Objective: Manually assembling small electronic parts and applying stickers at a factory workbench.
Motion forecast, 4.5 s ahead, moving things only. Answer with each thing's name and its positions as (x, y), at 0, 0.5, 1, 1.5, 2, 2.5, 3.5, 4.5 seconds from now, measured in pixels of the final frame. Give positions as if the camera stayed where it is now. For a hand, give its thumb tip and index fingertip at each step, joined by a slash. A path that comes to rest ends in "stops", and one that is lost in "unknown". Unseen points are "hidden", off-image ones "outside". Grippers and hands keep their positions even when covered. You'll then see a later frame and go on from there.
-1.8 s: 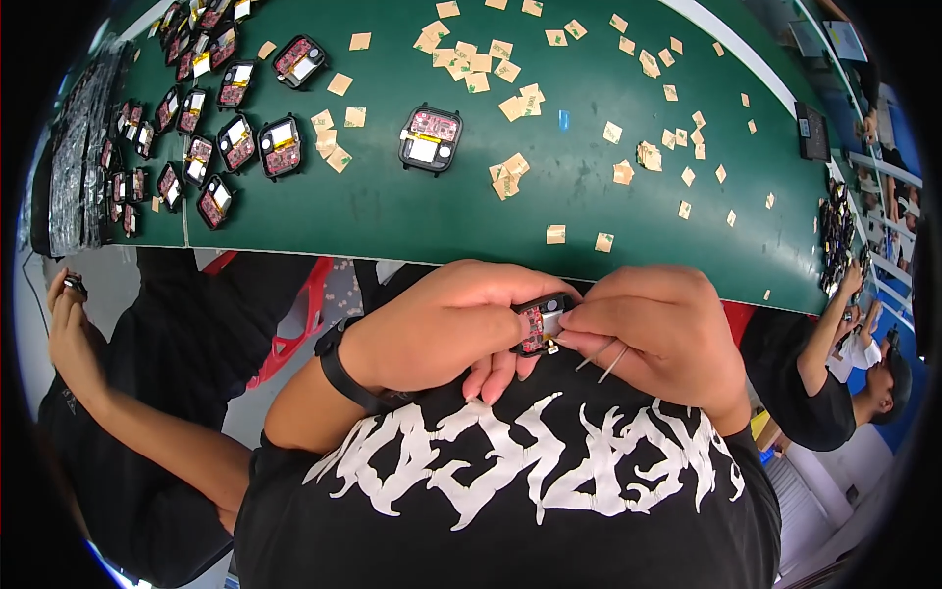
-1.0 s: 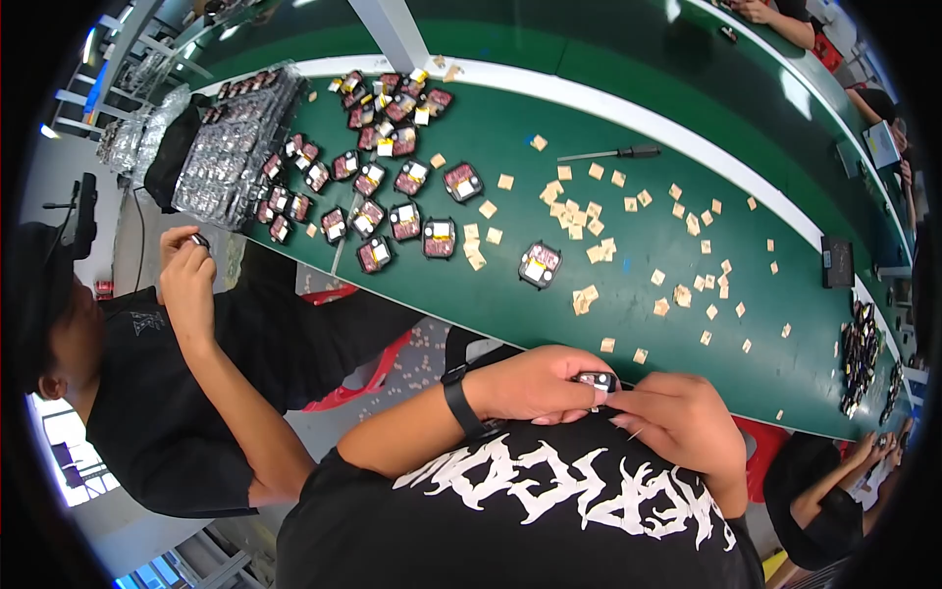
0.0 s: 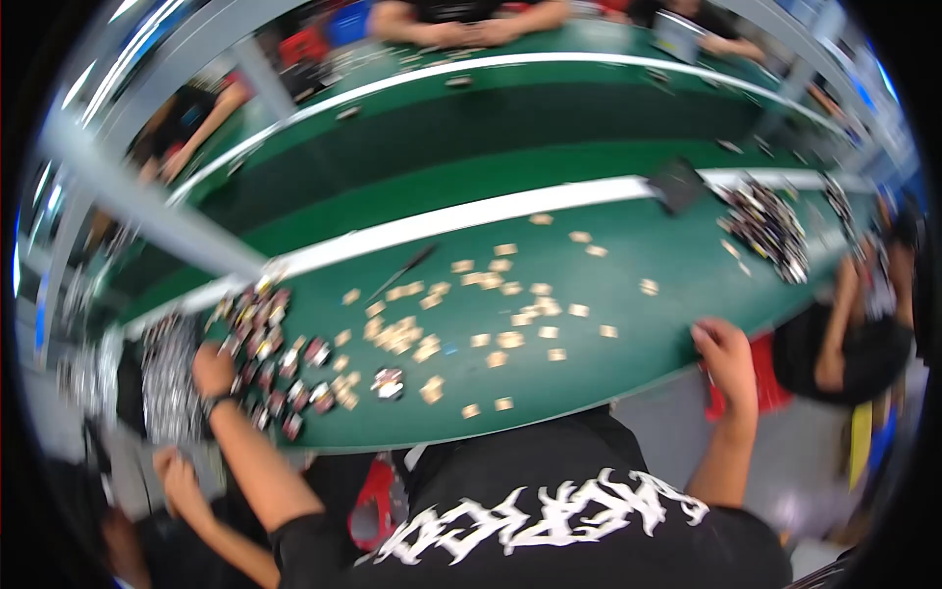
black smartwatch case with red circuit board: hidden hidden (746, 230) (579, 357) (525, 368) stops
metal tweezers: hidden hidden hidden (593, 401) (556, 384) (560, 379) (552, 370) (552, 358)
left hand: (224, 349)/(218, 353) (234, 340)/(229, 337) (320, 363)/(315, 352) (541, 366)/(553, 349) (528, 379)/(530, 345) (529, 380)/(531, 352) stops
right hand: (697, 332)/(696, 336) (747, 260)/(756, 248) (749, 245)/(751, 245) (608, 381)/(600, 363) (556, 396)/(559, 380) (550, 391)/(567, 391) (552, 375)/(551, 372) (537, 369)/(542, 373)

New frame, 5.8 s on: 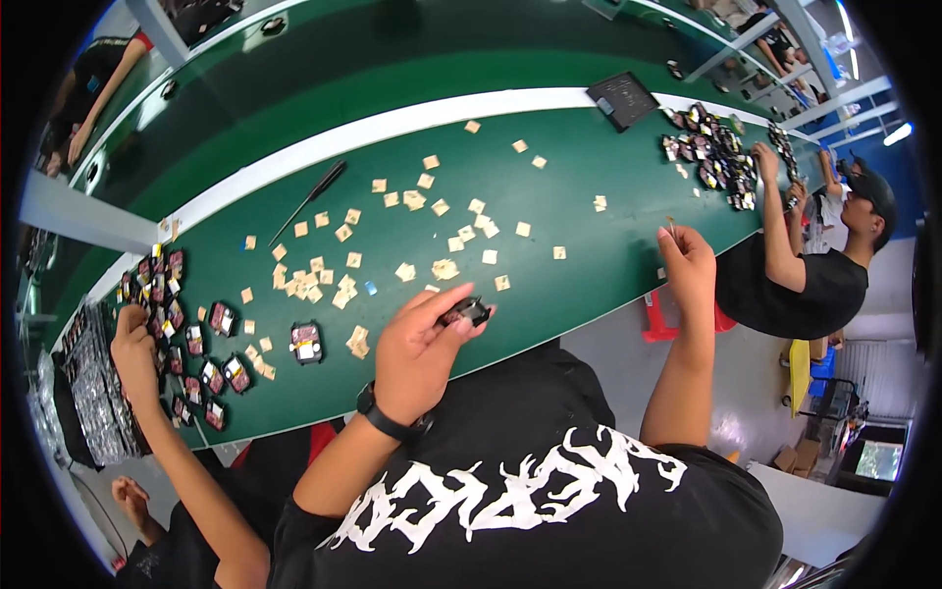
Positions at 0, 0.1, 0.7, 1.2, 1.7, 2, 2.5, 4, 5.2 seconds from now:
black smartwatch case with red circuit board: (465, 312) (472, 324) (343, 360) (201, 286) stops
black smartwatch case with red circuit board: hidden hidden (677, 140) (674, 144) (479, 288) (419, 326) (424, 340) (434, 339) (440, 341)
metal tweezers: (673, 231) (682, 222) hidden hidden (507, 312) (484, 311) hidden (458, 334) (457, 320)
left hand: (468, 325)/(473, 285) (465, 334)/(474, 300) (339, 374)/(331, 348) (200, 294)/(191, 275) (373, 323)/(353, 265) (413, 327)/(427, 289) (440, 345)/(436, 322) (441, 354)/(437, 322) (437, 347)/(448, 299)
right hand: (662, 231)/(664, 238) (671, 221)/(675, 227) (679, 154)/(676, 131) (675, 154)/(677, 139) (504, 309)/(495, 284) (474, 332)/(467, 308) (468, 318)/(489, 336) (457, 345)/(465, 346) (463, 329)/(458, 318)

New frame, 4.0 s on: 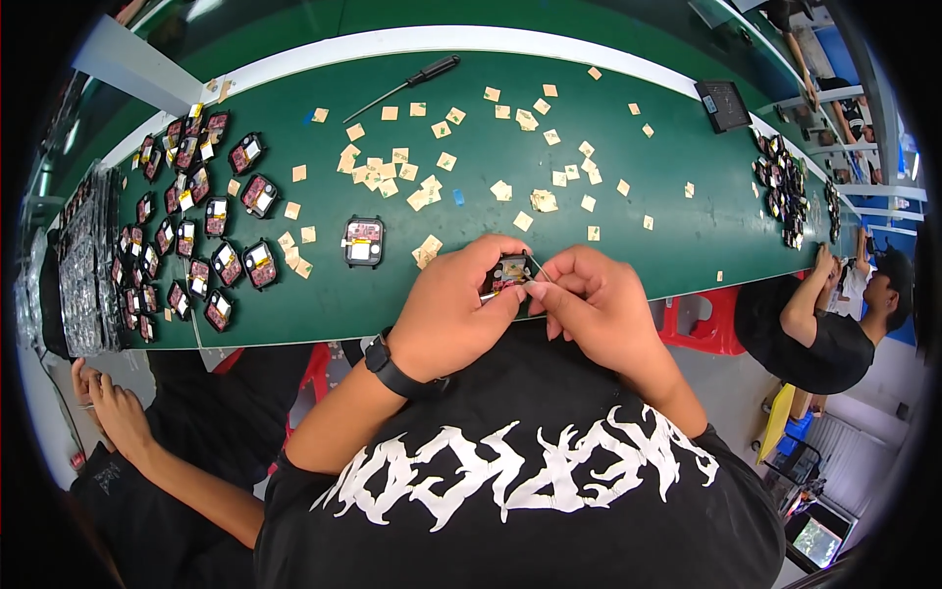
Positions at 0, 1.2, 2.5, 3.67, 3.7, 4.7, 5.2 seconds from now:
black smartwatch case with red circuit board: (511, 272) (518, 276) (516, 272) (506, 270) (508, 269) (505, 259) (276, 184)
black smartwatch case with red circuit board: hidden hidden hidden hidden hidden (755, 199) (675, 201)
metal tweezers: (539, 274) (543, 259) (569, 254) hidden hidden hidden hidden
left hand: (516, 291)/(518, 255) (516, 282)/(535, 234) (502, 288)/(518, 246) (499, 282)/(514, 243) (498, 282)/(514, 245) (492, 278)/(505, 229) (277, 195)/(269, 181)
right hand: (537, 286)/(541, 289) (549, 269)/(544, 257) (526, 267)/(534, 255) (552, 259)/(543, 258) (567, 251)/(557, 248) (752, 199)/(762, 193) (683, 220)/(705, 200)

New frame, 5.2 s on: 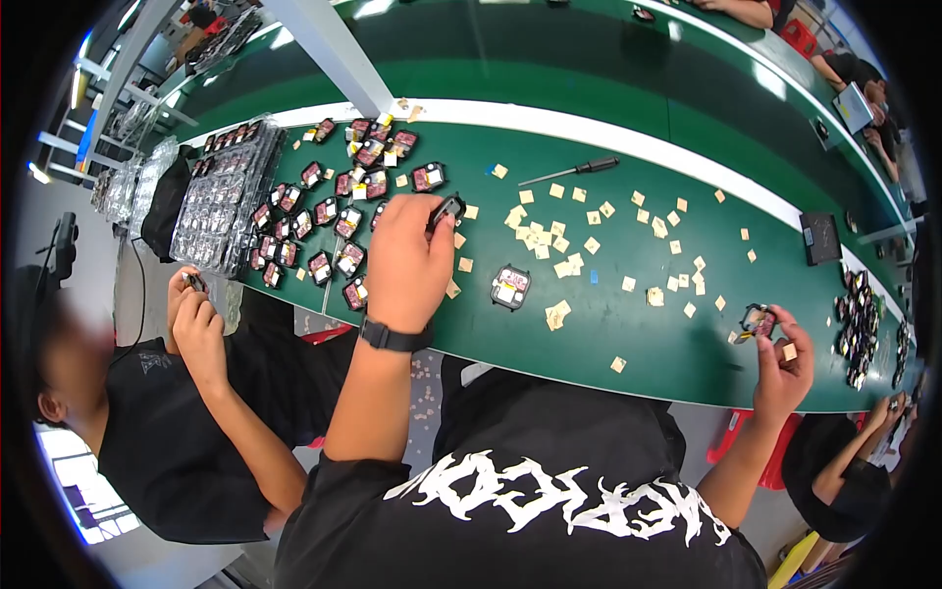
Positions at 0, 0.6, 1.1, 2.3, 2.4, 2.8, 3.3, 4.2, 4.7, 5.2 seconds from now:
black smartwatch case with red circuit board: (446, 214) (465, 226) stops
black smartwatch case with red circuit board: (758, 322) (688, 328) (601, 314) (613, 339) (611, 337) (612, 340) (601, 347) (612, 333) (621, 334) (617, 326)
metal tweezers: hidden hidden (652, 334) (631, 355) (632, 351) (633, 357) (619, 354) (639, 337) (639, 348) (645, 343)
left hand: (447, 224)/(443, 209) (492, 223)/(460, 196) (611, 333)/(620, 290) (609, 348)/(620, 320) (609, 348)/(619, 321) (607, 353)/(619, 325) (611, 363)/(620, 295) (603, 337)/(623, 318) (606, 338)/(628, 317) (605, 339)/(628, 304)
right hand: (761, 341)/(783, 326) (687, 357)/(716, 334) (643, 342)/(656, 329) (625, 364)/(636, 368) (625, 362)/(636, 366) (626, 362)/(637, 362) (609, 364)/(616, 346) (630, 342)/(634, 338) (631, 350)/(633, 347) (628, 338)/(628, 331)

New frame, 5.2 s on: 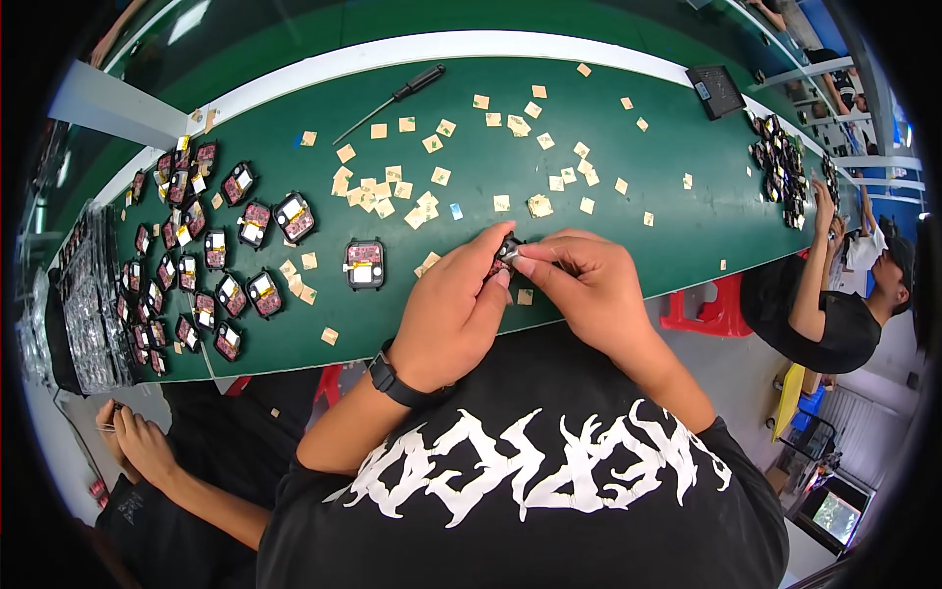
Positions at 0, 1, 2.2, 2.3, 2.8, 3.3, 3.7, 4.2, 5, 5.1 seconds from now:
black smartwatch case with red circuit board: (506, 255) (481, 260) (400, 305) (401, 286) (448, 333) (472, 332) (421, 307) (434, 317) (486, 334) (484, 335)
black smartwatch case with red circuit board: hidden hidden hidden hidden hidden (743, 169) (542, 276) (512, 280) stops
metal tweezers: (548, 262) hidden hidden hidden hidden hidden (574, 350) (529, 352) (487, 362) (485, 363)
left hand: (499, 275)/(511, 225) (489, 263)/(496, 228) (407, 320)/(402, 274) (411, 315)/(397, 247) (422, 382)/(423, 262) (418, 384)/(453, 282) (415, 349)/(415, 254) (405, 355)/(417, 259) (425, 367)/(482, 269) (424, 366)/(481, 270)
right hand: (525, 263)/(522, 256) (607, 228)/(592, 235) (747, 162)/(756, 154) (754, 166)/(757, 157) (758, 157)/(760, 154) (742, 184)/(746, 175) (580, 305)/(569, 294) (547, 349)/(538, 326) (534, 367)/(527, 346) (532, 362)/(521, 345)

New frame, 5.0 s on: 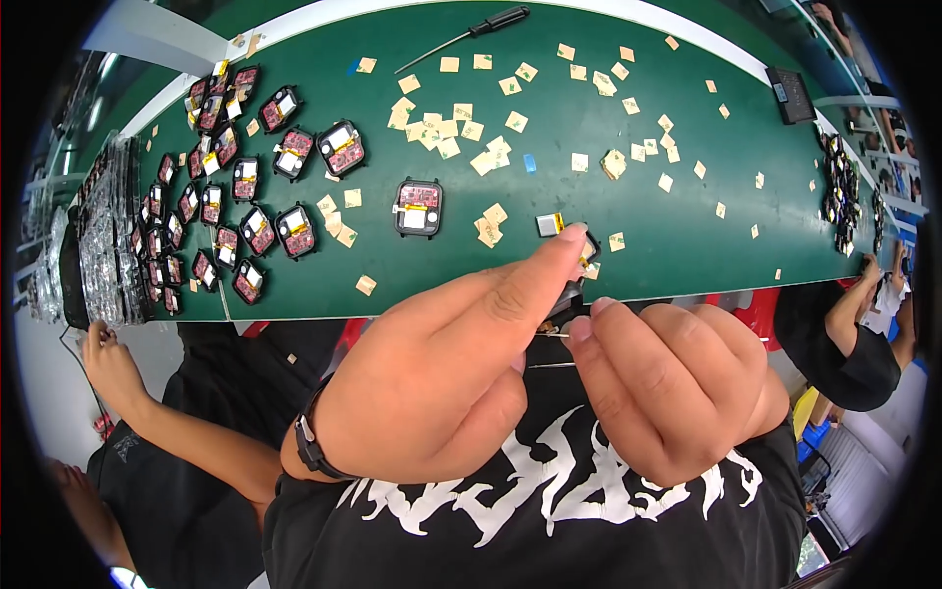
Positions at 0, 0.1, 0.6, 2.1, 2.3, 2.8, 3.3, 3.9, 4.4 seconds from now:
black smartwatch case with red circuit board: (565, 306) (562, 307) (566, 311) (342, 214) (278, 157) (251, 127) (244, 131) stops
black smartwatch case with red circuit board: (583, 247) (583, 247) (583, 247) (583, 247) (583, 247) (574, 246) (571, 245) (550, 249) (556, 239)
metal tweezers: (556, 339) (554, 339) (553, 344) (651, 264) (621, 252) (606, 254) (603, 272) (617, 275) (616, 297)
left hand: (483, 335)/(579, 227) (482, 334)/(577, 229) (480, 338)/(578, 246) (339, 235)/(342, 174) (273, 176)/(267, 139) (244, 124)/(234, 117) (303, 194)/(309, 173) (547, 255)/(552, 222) (550, 258)/(551, 214)
right hand: (607, 352)/(607, 327) (605, 345)/(602, 325) (607, 347)/(599, 333) (626, 290)/(643, 249) (590, 286)/(623, 215) (579, 278)/(601, 226) (577, 280)/(600, 228) (607, 294)/(604, 263) (584, 270)/(602, 270)

